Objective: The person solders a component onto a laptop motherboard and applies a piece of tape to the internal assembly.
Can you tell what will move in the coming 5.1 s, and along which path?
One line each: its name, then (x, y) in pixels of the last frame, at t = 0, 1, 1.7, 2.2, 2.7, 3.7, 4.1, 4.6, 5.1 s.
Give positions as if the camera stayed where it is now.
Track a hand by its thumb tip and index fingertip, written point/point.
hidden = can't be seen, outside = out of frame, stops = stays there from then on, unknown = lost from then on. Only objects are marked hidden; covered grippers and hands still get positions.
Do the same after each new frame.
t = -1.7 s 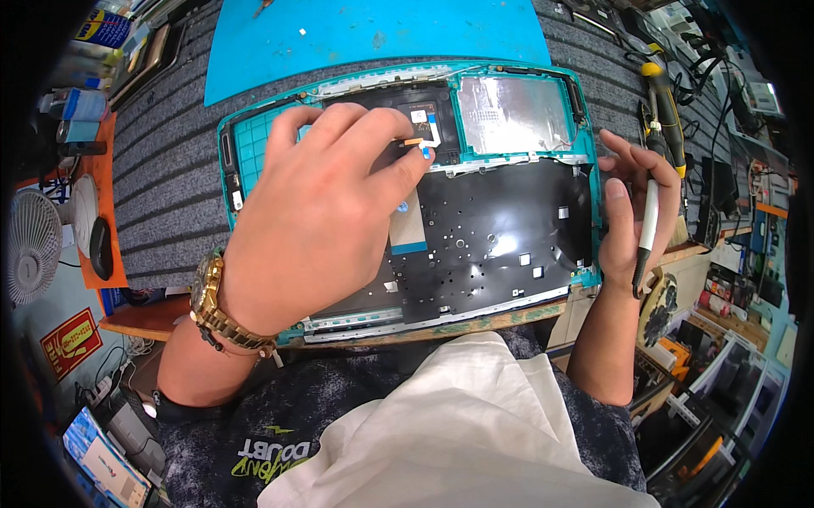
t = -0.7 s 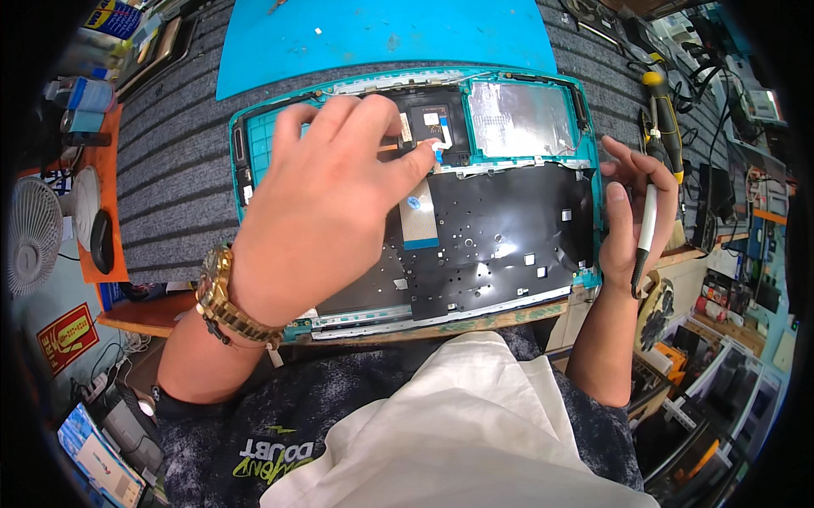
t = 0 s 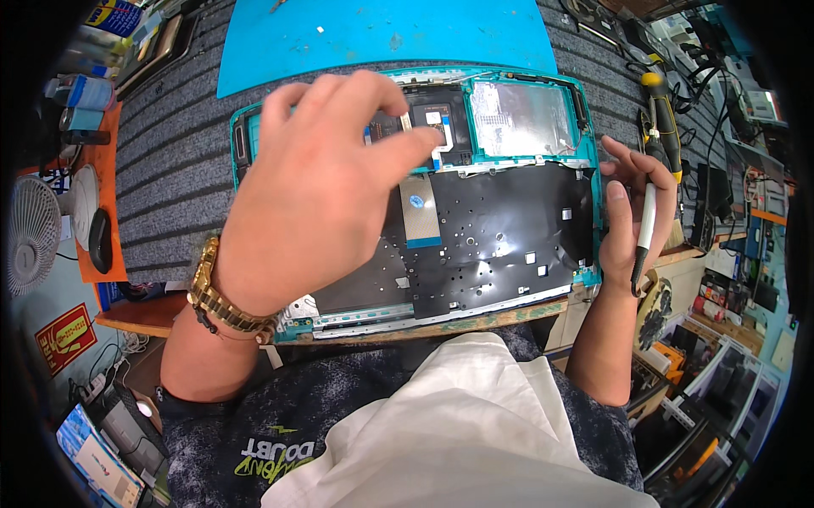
white-handled soldering iron: (650, 182) (652, 182) (676, 162) (617, 60) (597, 58) (524, 53) (523, 52) (600, 120) (573, 221)
left hand: (363, 164)/(421, 140) (385, 219)/(438, 179) (391, 231)/(439, 185) (400, 230)/(440, 182) (405, 230)/(440, 182) unknown
right hand: (614, 182)/(633, 150) (622, 180)/(636, 152) (704, 200)/(683, 133) (604, 52)/(602, 33) (582, 54)/(583, 42) (505, 52)/(506, 36) (505, 54)/(505, 37) (592, 130)/(597, 95) (559, 227)/(568, 196)

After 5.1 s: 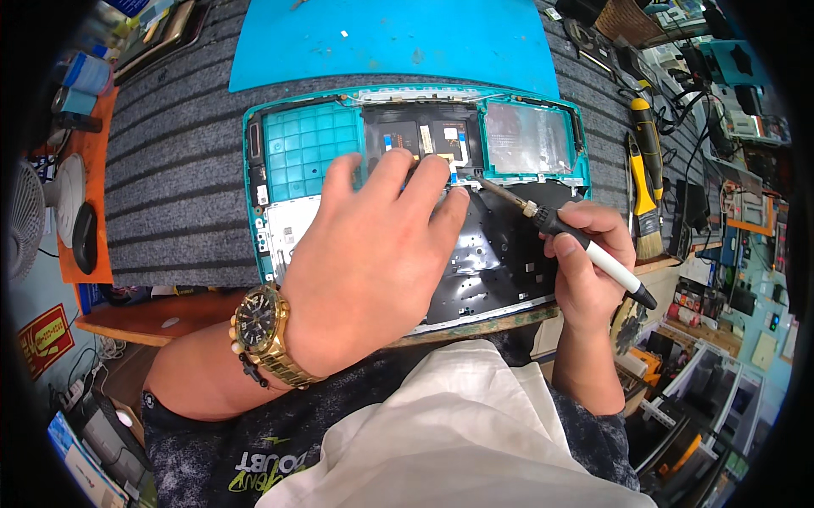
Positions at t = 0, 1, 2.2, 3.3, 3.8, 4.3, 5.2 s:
right hand: (554, 238)/(564, 211) (560, 222)/(567, 203) (553, 222)/(557, 203) stops

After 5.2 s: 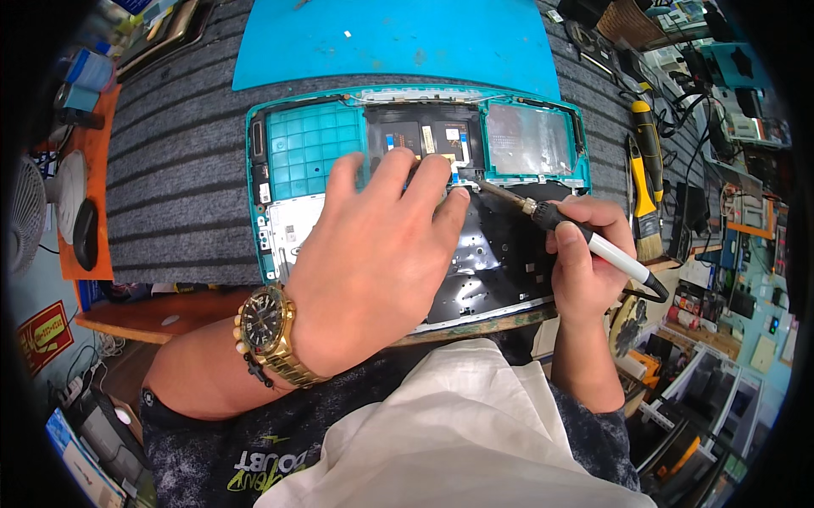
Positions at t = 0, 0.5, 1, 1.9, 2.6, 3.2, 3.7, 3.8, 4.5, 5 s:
white-handled soldering iron: (566, 226) (601, 214) (515, 177) (637, 209) (650, 204) (650, 199) (647, 203) (655, 212) (679, 235) (652, 130)
teal laptop top case: (422, 208) (422, 208) (422, 208) (422, 208) (422, 208) (422, 208) (435, 216) (439, 218) (506, 221) (508, 223)
left hand: (410, 248)/(449, 196) (408, 247)/(449, 195) (410, 243)/(451, 194) (403, 244)/(449, 198) (290, 172)/(352, 127) (271, 249)/(301, 190) (260, 273)/(260, 219) (265, 278)/(268, 228) (337, 300)/(355, 255) (391, 257)/(413, 236)
right hand: (551, 226)/(559, 214) (575, 218)/(583, 194) (509, 239)/(487, 208) (591, 216)/(616, 191) (622, 201)/(642, 180) (620, 198)/(638, 176) (613, 196)/(636, 177) (621, 205)/(642, 186) (686, 241)/(693, 198) (641, 123)/(646, 111)

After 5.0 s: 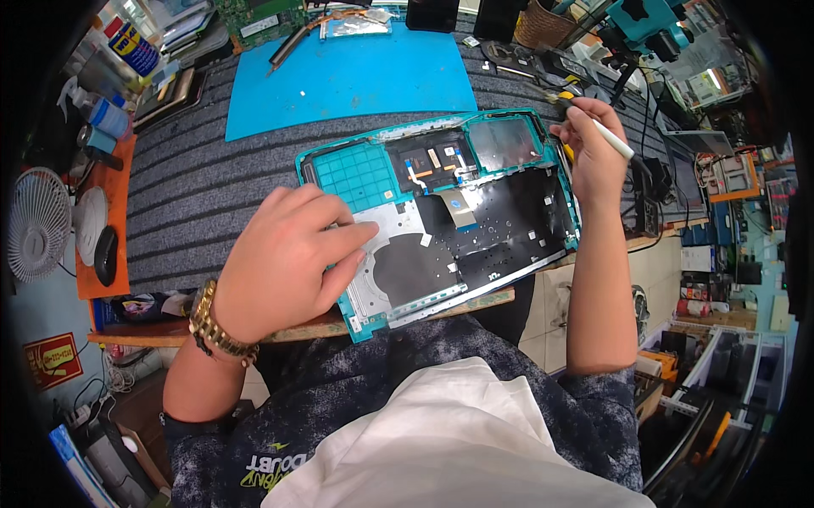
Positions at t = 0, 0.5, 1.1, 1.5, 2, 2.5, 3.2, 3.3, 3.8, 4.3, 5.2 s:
white-handled soldering iron: (580, 114) (553, 110) (552, 109) (560, 113) (554, 111) (557, 111) (552, 111) (552, 111) (563, 117) stops
left hand: (350, 255)/(364, 236) (342, 215)/(344, 212) (345, 216)/(347, 211) unknown
right hand: (568, 111)/(571, 99) (541, 105)/(541, 99) (541, 108)/(542, 101) (548, 108)/(548, 103) (542, 109)/(541, 102) (546, 107)/(547, 101) (541, 110)/(541, 103) (540, 110)/(540, 103) (552, 112)/(552, 107) (553, 118)/(552, 112) (556, 117)/(557, 109)

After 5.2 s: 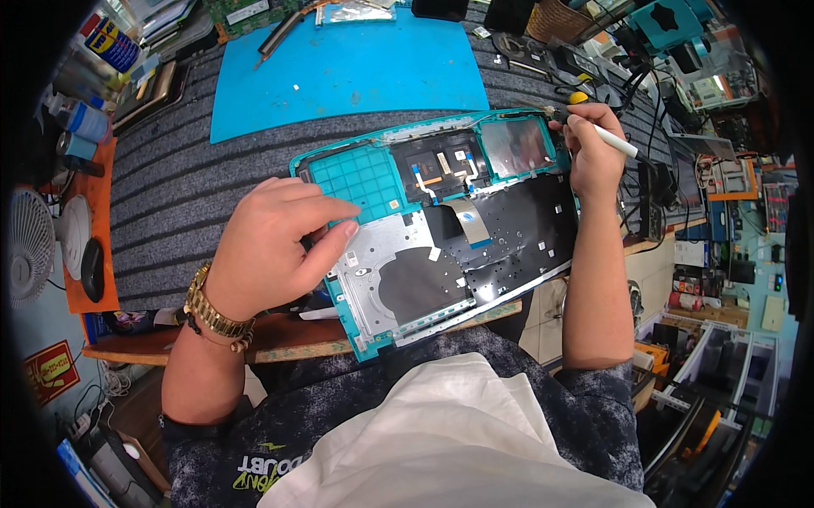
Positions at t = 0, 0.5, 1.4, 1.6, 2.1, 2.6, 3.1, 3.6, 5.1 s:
white-handled soldering iron: (579, 122) (592, 147) (484, 265) (482, 263) (482, 262) (487, 263) (486, 263) (487, 262) (483, 257)
teal laptop top case: (448, 221) (444, 221) (427, 226) stops
left hand: (345, 231)/(348, 222) (346, 263)/(358, 250) (349, 275)/(367, 233) (354, 273)/(369, 234) (356, 271)/(371, 234) (353, 265)/(373, 234) unknown
right hand: (566, 117)/(567, 109) (590, 142)/(586, 122) (476, 267)/(480, 249) (472, 267)/(477, 248) (474, 261)/(478, 246) (478, 261)/(483, 248) (477, 259)/(483, 248) (479, 260)/(482, 246) (476, 251)/(479, 242)

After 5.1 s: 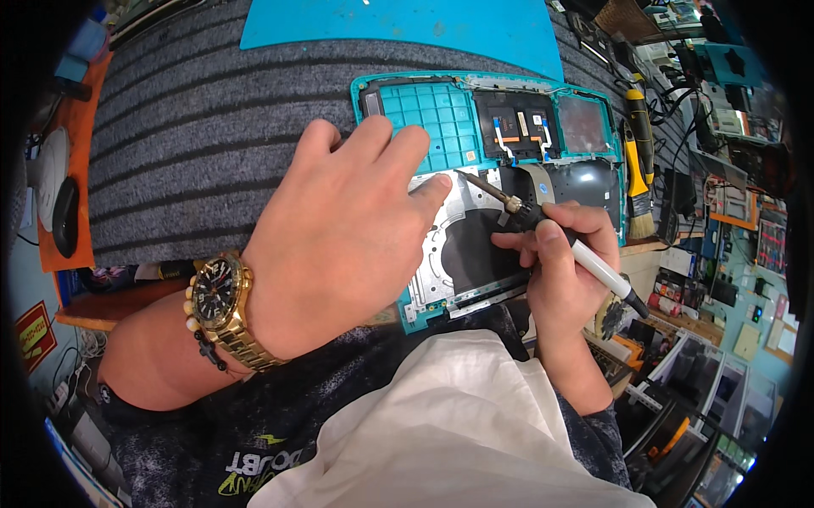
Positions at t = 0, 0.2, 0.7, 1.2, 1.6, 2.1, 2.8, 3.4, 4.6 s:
white-handled soldering iron: (549, 230) (590, 241) (527, 184) (581, 175) (654, 137) (560, 51) (521, 40) stops
right hand: (543, 223)/(547, 214) (588, 239)/(592, 210) (494, 231)/(479, 198) (540, 215)/(539, 170) (682, 147)/(647, 80) (545, 39)/(538, 31) (505, 34)/(502, 25) (509, 35)/(506, 24) (506, 41)/(503, 25)

